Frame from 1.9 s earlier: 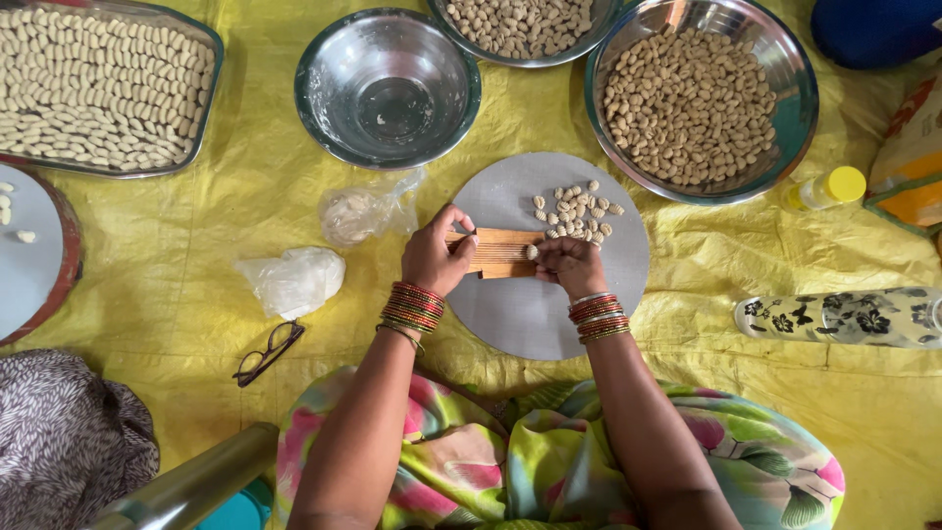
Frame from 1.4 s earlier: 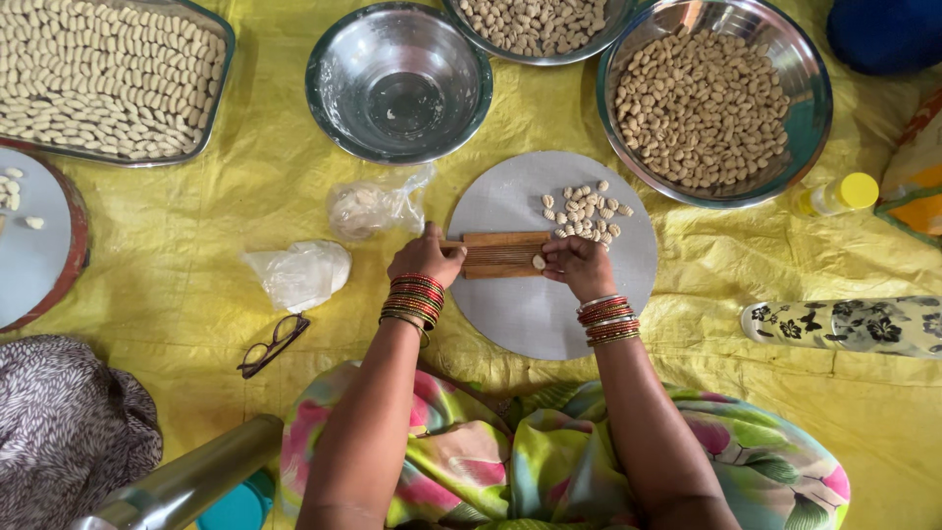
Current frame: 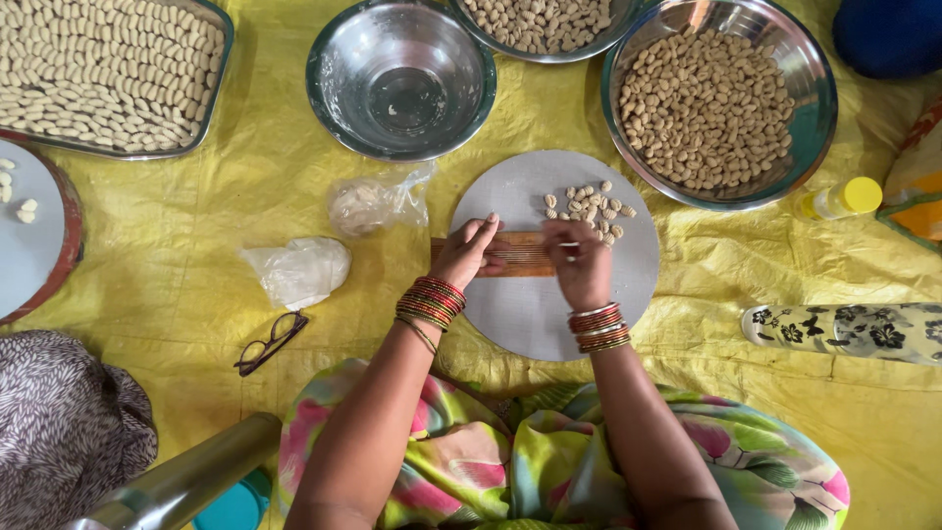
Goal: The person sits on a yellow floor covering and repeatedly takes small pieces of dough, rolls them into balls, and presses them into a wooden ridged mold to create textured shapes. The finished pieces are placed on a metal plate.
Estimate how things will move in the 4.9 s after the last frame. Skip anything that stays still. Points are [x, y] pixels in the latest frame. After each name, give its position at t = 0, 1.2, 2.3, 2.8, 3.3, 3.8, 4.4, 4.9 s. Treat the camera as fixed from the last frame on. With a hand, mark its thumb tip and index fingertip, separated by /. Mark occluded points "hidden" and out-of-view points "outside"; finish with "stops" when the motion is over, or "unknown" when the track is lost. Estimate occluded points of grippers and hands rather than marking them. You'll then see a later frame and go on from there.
small dough piece: hidden [536, 246] [532, 245] [518, 245] [515, 249] [522, 250] [531, 250] [536, 250]
left hand: [493, 216]/[503, 229] [455, 232]/[426, 211] [485, 233]/[493, 219] stops
right hand: [545, 242]/[546, 223] [535, 245]/[534, 234] [536, 237]/[534, 235] [530, 243]/[523, 239] [527, 250]/[522, 242] [531, 252]/[530, 244] [542, 252]/[540, 246] [547, 254]/[545, 250]

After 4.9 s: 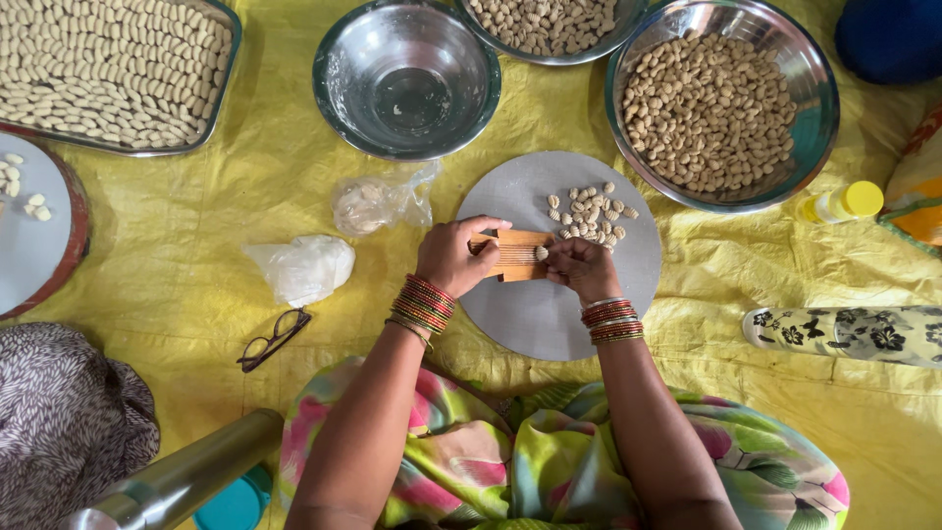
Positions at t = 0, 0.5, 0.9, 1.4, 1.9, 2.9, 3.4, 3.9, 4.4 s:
wooden ridged mold: [512, 255] [502, 253] [498, 253] [498, 254] [503, 251] [475, 266] [474, 326] [465, 350] [528, 443]
clear plastic bag of beige dough: [374, 203] [374, 203] [374, 203] [374, 203] [374, 203] [374, 203] [347, 215] [350, 234] [422, 280]
left hand: [495, 241]/[505, 226] [474, 239]/[453, 227] [477, 235]/[464, 236] [464, 253]/[440, 242] [468, 235]/[447, 227] [443, 206]/[444, 191] [379, 236]/[373, 205] [372, 250]/[372, 219] [434, 290]/[431, 278]
right hand: [552, 257]/[550, 253] [552, 256]/[548, 249] [526, 255]/[537, 244] [551, 242]/[543, 237] [613, 220]/[608, 211] [494, 277]/[499, 230] [491, 286]/[478, 259] [487, 299]/[469, 268] [451, 325]/[441, 306]

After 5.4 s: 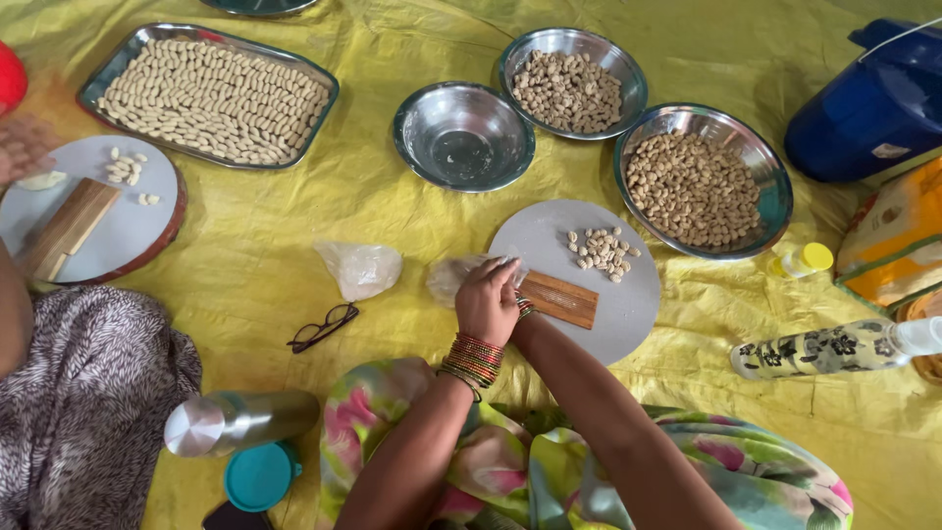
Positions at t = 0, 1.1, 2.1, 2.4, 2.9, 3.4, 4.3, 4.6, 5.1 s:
clear plastic bag of beige dough: [456, 277] [574, 312] [547, 306] [547, 306] [534, 299] [551, 287] [574, 303] [575, 288] [578, 291]
left hand: [507, 279]/[515, 259] [622, 403]/[658, 392] [526, 282]/[518, 276] [516, 271]/[509, 267] [493, 267]/[484, 265] [518, 268]/[527, 263] [546, 303]/[549, 316] [557, 280]/[566, 279] [565, 297]/[563, 289]
right hand: [502, 284]/[502, 266] [553, 317]/[557, 297] [549, 301]/[530, 292] [544, 294]/[519, 286] [518, 328]/[526, 312] [548, 310]/[552, 278] [563, 301]/[569, 282] [575, 288]/[575, 268] [579, 283]/[592, 262]

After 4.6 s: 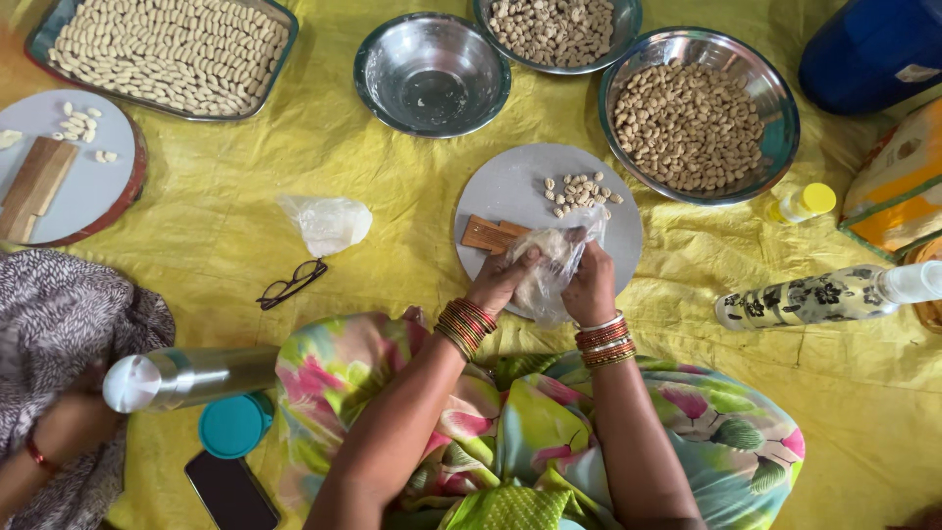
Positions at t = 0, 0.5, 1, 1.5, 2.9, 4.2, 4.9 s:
clear plastic bag of beige dough: [549, 262] [554, 264] [551, 272] [445, 222] [411, 179] stops
palm-sized lump of dough: hidden hidden hidden [603, 250] [498, 232] hidden [553, 243]
left hand: [533, 252]/[546, 249] [543, 269]/[542, 261] [534, 274]/[527, 274] [421, 221]/[420, 209] [487, 195]/[488, 212] [544, 231]/[533, 187] [510, 198]/[516, 187]
right hand: [553, 260]/[553, 238] [559, 254]/[574, 231] [605, 237]/[603, 233] [618, 240]/[612, 237] [495, 266]/[500, 227] [547, 246]/[516, 234] [552, 239]/[550, 227]

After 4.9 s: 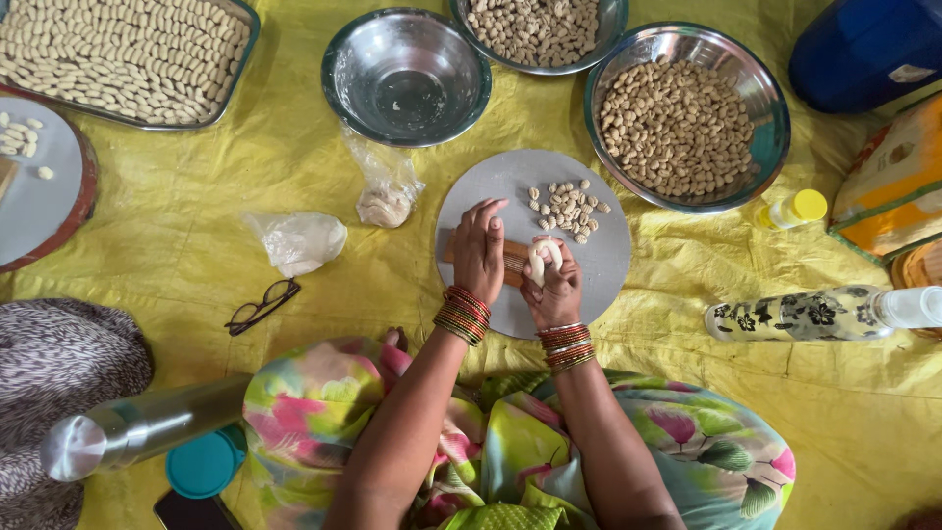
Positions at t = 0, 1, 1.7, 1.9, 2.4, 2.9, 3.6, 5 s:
palm-sized lump of dough: [543, 259] [481, 242] [521, 265] [533, 271] [563, 289] [542, 280] [511, 268] [494, 253]
left hand: [496, 218]/[503, 200] [445, 204]/[494, 209] [461, 203]/[471, 243] [447, 203]/[453, 239] [588, 279]/[570, 240] [542, 239]/[543, 203] [513, 216]/[484, 171] [475, 207]/[508, 224]
right hand: [542, 256]/[539, 242] [486, 274]/[501, 260] [486, 280]/[481, 265] [523, 256]/[518, 255] [586, 260]/[538, 226] [546, 262]/[517, 244] [506, 283]/[501, 243] [507, 275]/[498, 241]

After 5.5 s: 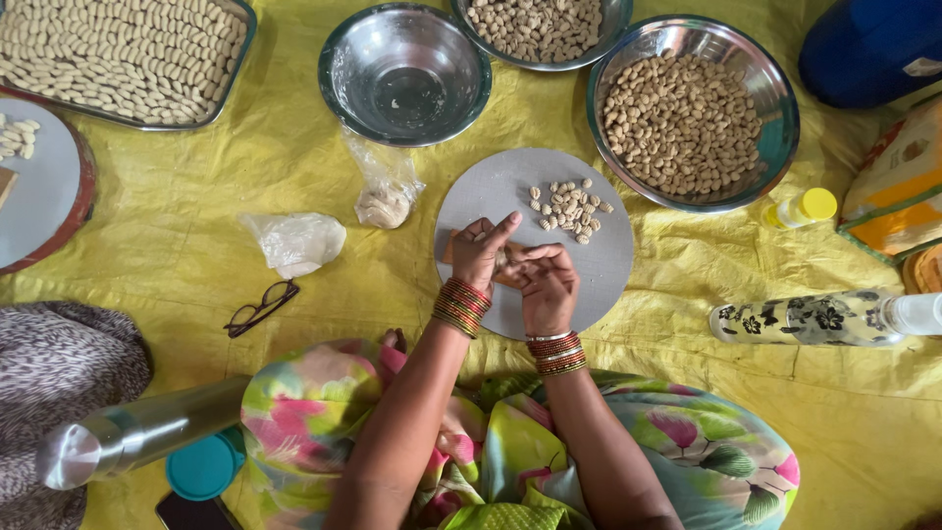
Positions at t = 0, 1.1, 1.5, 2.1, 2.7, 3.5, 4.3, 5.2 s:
palm-sized lump of dough: [502, 258] [517, 267] [500, 264] [524, 265] [530, 248] [490, 249] hidden hidden
left hand: [511, 216]/[491, 239] [538, 235]/[488, 188] [486, 206]/[443, 173] [519, 220]/[495, 188] [478, 211]/[512, 230] [475, 203]/[491, 232] [540, 253]/[553, 251] [552, 263]/[556, 228]
right hand: [534, 268]/[532, 255] [536, 260]/[504, 247] [509, 269]/[484, 243] [523, 269]/[521, 254] [544, 256]/[529, 245] [520, 282]/[495, 264] [558, 244]/[527, 228] [562, 264]/[537, 253]

